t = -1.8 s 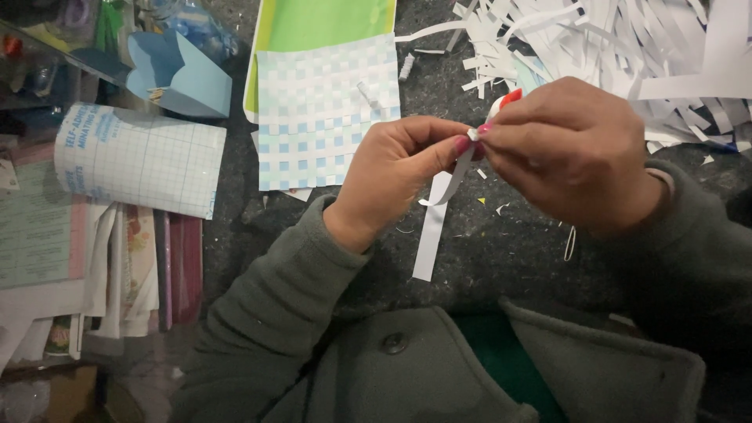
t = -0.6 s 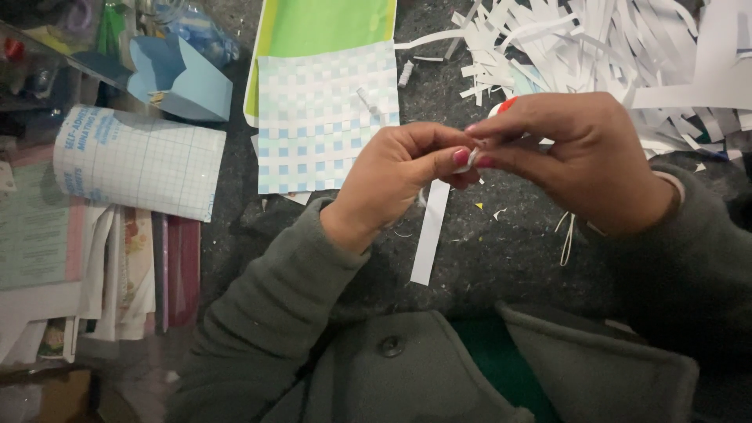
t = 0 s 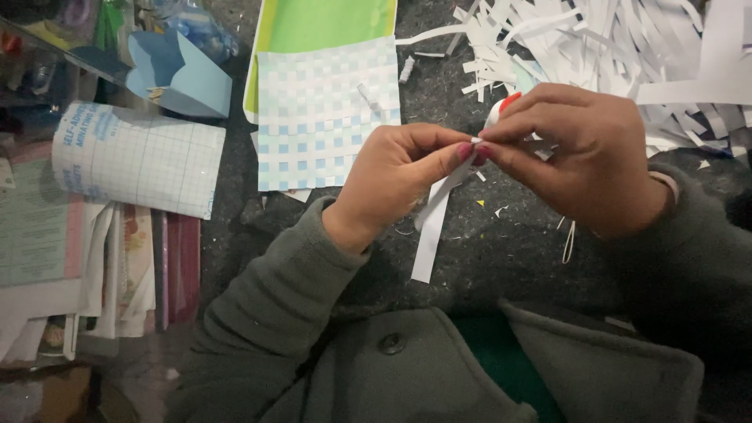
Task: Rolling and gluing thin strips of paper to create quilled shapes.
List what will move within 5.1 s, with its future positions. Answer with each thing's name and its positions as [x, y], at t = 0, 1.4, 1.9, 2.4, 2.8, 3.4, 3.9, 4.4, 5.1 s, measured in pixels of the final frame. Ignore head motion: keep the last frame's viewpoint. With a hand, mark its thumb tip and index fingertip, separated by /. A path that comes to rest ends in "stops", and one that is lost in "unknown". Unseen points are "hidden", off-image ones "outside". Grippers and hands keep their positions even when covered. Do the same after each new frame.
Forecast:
left hand: [464, 158]/[478, 153] [464, 150]/[485, 145] [460, 145]/[480, 152] [469, 156]/[488, 144] [463, 145]/[481, 133] [462, 144]/[472, 126] [462, 153]/[477, 136] [462, 154]/[473, 142] [456, 134]/[470, 136]
right hand: [487, 152]/[492, 137] [489, 159]/[480, 137] [489, 152]/[497, 140] [472, 162]/[486, 148] [472, 166]/[485, 133] [487, 146]/[491, 131] [489, 152]/[493, 136] [487, 149]/[486, 137] [493, 152]/[488, 146]

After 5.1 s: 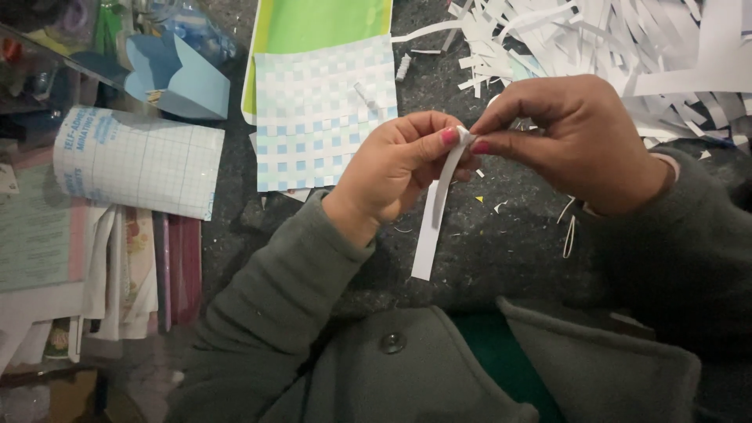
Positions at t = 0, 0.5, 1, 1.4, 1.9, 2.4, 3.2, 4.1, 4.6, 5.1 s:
folded white paper strip: [464, 136] [473, 149] [471, 139] [469, 126] [469, 127] [457, 123] [471, 144] [469, 131] [476, 127] [466, 129]
left hand: [447, 130]/[462, 132] [456, 144]/[469, 146] [458, 148]/[472, 146] [451, 140]/[470, 129] [452, 141]/[468, 133] [440, 132]/[459, 123] [456, 142]/[473, 139] [452, 139]/[468, 136] [460, 145]/[476, 136] [446, 135]/[465, 133]
right hand: [484, 147]/[478, 141] [482, 156]/[470, 145] [486, 148]/[479, 138] [490, 130]/[481, 125] [481, 131]/[488, 124] [472, 150]/[472, 125] [483, 150]/[474, 137] [491, 138]/[483, 130] [486, 128]/[490, 125] [475, 143]/[485, 124]

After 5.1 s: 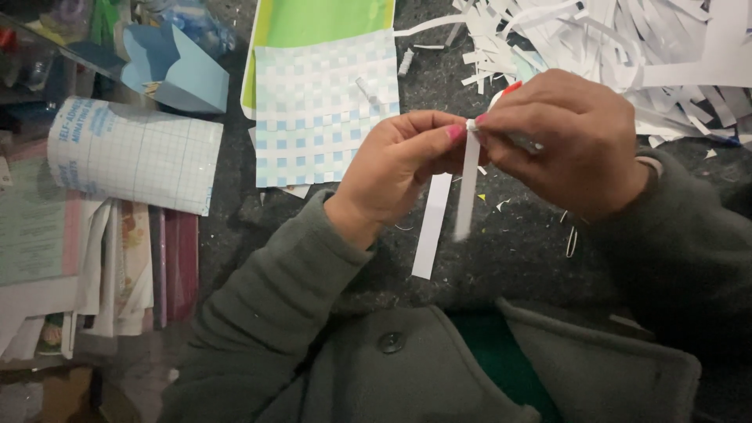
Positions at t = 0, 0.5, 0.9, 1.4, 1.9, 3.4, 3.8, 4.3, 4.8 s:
folded white paper strip: [471, 127] [464, 122] [474, 135] [481, 148] [476, 135] [466, 123] [474, 131] [473, 149] [481, 156]
left hand: [451, 133]/[469, 131] [446, 127]/[461, 122] [456, 134]/[474, 131] [465, 146]/[476, 143] [468, 150]/[477, 147] [450, 128]/[467, 121] [457, 137]/[472, 127] [458, 148]/[473, 136] [471, 154]/[483, 145]
right hand: [480, 140]/[490, 122] [490, 144]/[487, 120] [496, 140]/[483, 134] [495, 153]/[478, 140] [491, 144]/[485, 132] [494, 137]/[490, 118] [501, 138]/[501, 130] [500, 164]/[490, 153] [502, 152]/[497, 141]

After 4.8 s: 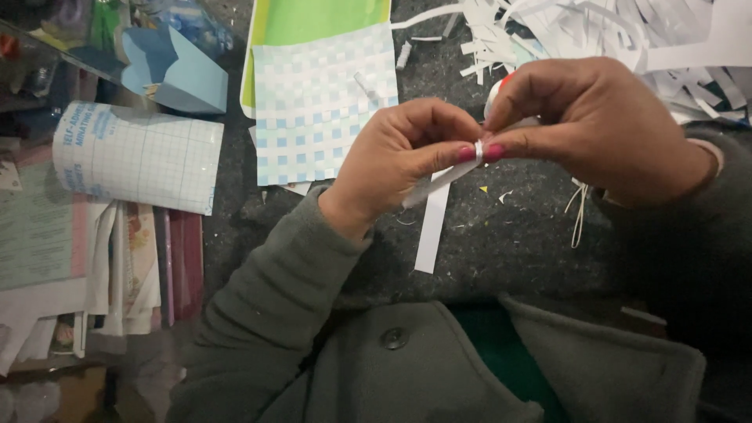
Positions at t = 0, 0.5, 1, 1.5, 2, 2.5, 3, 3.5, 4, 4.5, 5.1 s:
folded white paper strip: [478, 152] [476, 132] [474, 132] [470, 133] [468, 126] [469, 129] [471, 134] [478, 147] [475, 142] [472, 135] [479, 126]
left hand: [467, 150]/[480, 140] [458, 140]/[475, 142] [455, 138]/[472, 139] [462, 148]/[477, 141] [456, 136]/[472, 134] [452, 138]/[467, 129] [460, 140]/[478, 132] [464, 145]/[479, 145] [464, 147]/[477, 145] [461, 143]/[479, 141] [467, 141]/[481, 138]
right hand: [499, 147]/[494, 136] [493, 147]/[487, 135] [488, 140]/[494, 128] [482, 154]/[486, 132] [483, 153]/[478, 134] [497, 147]/[490, 122] [497, 143]/[487, 130] [489, 153]/[481, 148] [489, 148]/[481, 143] [493, 145]/[479, 132] [496, 127]/[492, 123]

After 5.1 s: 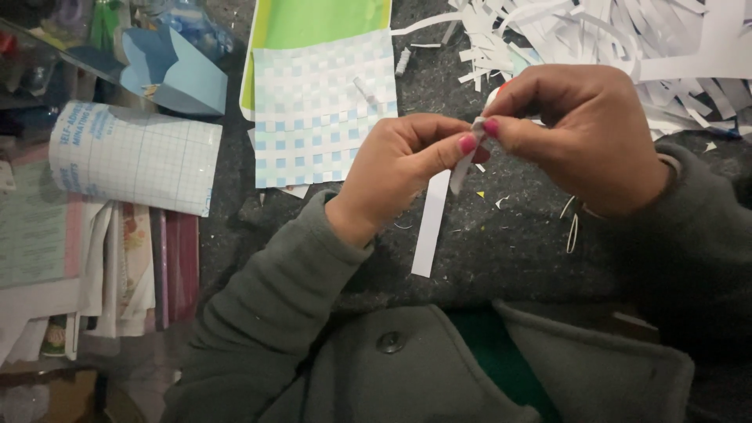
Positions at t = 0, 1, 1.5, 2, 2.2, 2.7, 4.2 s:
folded white paper strip: [478, 126] [466, 121] [475, 143] [479, 142] [480, 137] [477, 138] [455, 128]
left hand: [466, 141]/[480, 138] [448, 126]/[471, 125] [459, 142]/[474, 147] [461, 144]/[476, 151] [464, 155]/[482, 151] [464, 157]/[478, 142] [438, 129]/[457, 133]
right hand: [495, 127]/[490, 123] [497, 138]/[490, 120] [495, 146]/[488, 143] [491, 150]/[485, 144] [491, 145]/[491, 139] [493, 141]/[495, 138] [477, 140]/[474, 128]

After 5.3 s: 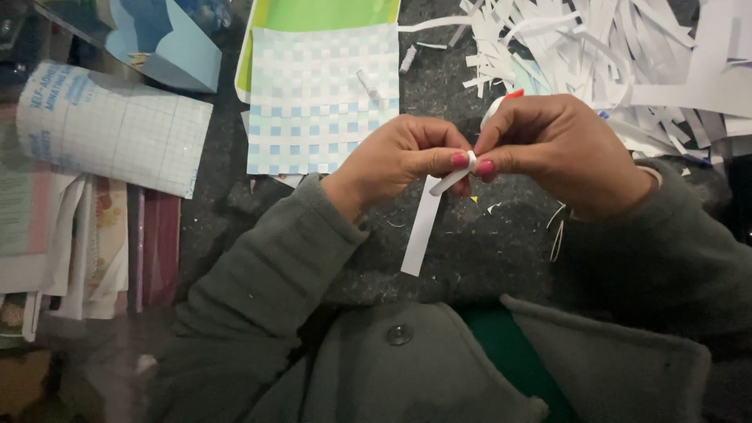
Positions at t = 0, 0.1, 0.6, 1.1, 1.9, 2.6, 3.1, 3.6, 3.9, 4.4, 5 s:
folded white paper strip: [471, 161] [471, 166] [470, 141] [469, 139] [470, 130] [465, 132] [470, 150] [473, 157] [472, 148] [472, 141] [469, 133]
left hand: [461, 157]/[468, 167] [462, 158]/[467, 170] [459, 144]/[471, 154] [464, 153]/[468, 154] [457, 141]/[470, 138] [450, 131]/[468, 129] [458, 145]/[475, 143] [462, 156]/[478, 160] [459, 146]/[477, 158] [460, 149]/[477, 156] [450, 138]/[473, 143]
right hand: [485, 162]/[483, 160] [481, 166]/[475, 160] [485, 140]/[482, 147] [486, 140]/[475, 139] [478, 142]/[487, 127] [499, 138]/[493, 126] [492, 152]/[484, 143] [488, 154]/[477, 144] [486, 149]/[483, 147] [486, 149]/[480, 145] [476, 154]/[484, 134]

